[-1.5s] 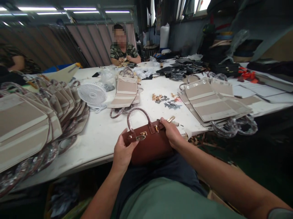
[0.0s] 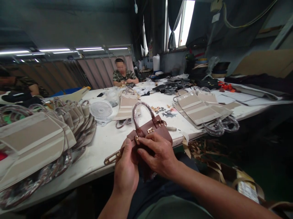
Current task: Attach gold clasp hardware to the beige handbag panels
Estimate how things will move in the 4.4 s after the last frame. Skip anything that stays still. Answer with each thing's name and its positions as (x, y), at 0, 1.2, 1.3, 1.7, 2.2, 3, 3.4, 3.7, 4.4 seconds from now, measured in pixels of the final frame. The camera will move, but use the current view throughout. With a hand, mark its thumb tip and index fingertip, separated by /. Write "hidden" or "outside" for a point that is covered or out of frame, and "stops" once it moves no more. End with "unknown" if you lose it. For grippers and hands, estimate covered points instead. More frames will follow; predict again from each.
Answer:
brown and beige handbag panel with gold clasp: (149, 143) (140, 161) (140, 169) (162, 157) (168, 154) (168, 146) (169, 146) (167, 146) (165, 145)
hand tool with tape-wrapped handle: (171, 129) hidden hidden hidden hidden hidden (161, 124) (160, 117) (147, 136)
left hand: (131, 138)/(136, 133) (189, 194)/(123, 147) (198, 204)/(125, 145) (122, 161)/(101, 144) (150, 166)/(153, 157) (149, 151)/(149, 152) (150, 150)/(149, 152) (150, 150)/(150, 152) (148, 151)/(149, 155)

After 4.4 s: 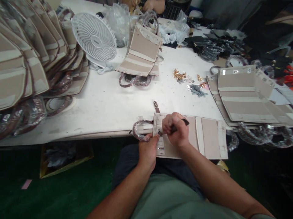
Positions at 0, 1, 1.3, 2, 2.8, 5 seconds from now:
brown and beige handbag panel with gold clasp: (189, 137) (190, 140) (193, 142) (193, 139) (194, 139) hidden
hand tool with tape-wrapped handle: (178, 125) (174, 125) (175, 127) (175, 126) (184, 128) hidden
left hand: (160, 136)/(158, 138) (160, 137)/(159, 138) (161, 137)/(159, 138) (152, 139)/(138, 126) (158, 130)/(158, 117) unknown
right hand: (173, 118)/(173, 128) (163, 119)/(169, 129) (166, 121)/(170, 131) (169, 126)/(165, 122) (168, 128)/(165, 123) (206, 91)/(207, 93)

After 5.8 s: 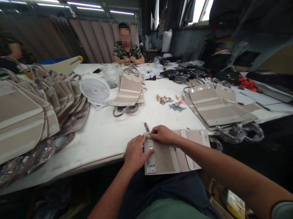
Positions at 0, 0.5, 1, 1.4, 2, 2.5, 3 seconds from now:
hand tool with tape-wrapped handle: hidden hidden hidden (163, 124) (151, 123) (148, 122) (143, 123)
left hand: (150, 150)/(147, 136) (146, 141)/(145, 134) (151, 135)/(148, 139) (152, 132)/(146, 136) (150, 133)/(147, 136) (148, 134)/(147, 137) (147, 135)/(146, 139)
right hand: (153, 136)/(151, 137) (153, 137)/(152, 136) (153, 136)/(153, 136) (159, 113)/(161, 121) (150, 109)/(154, 118) (141, 112)/(148, 121) (133, 124)/(141, 130)

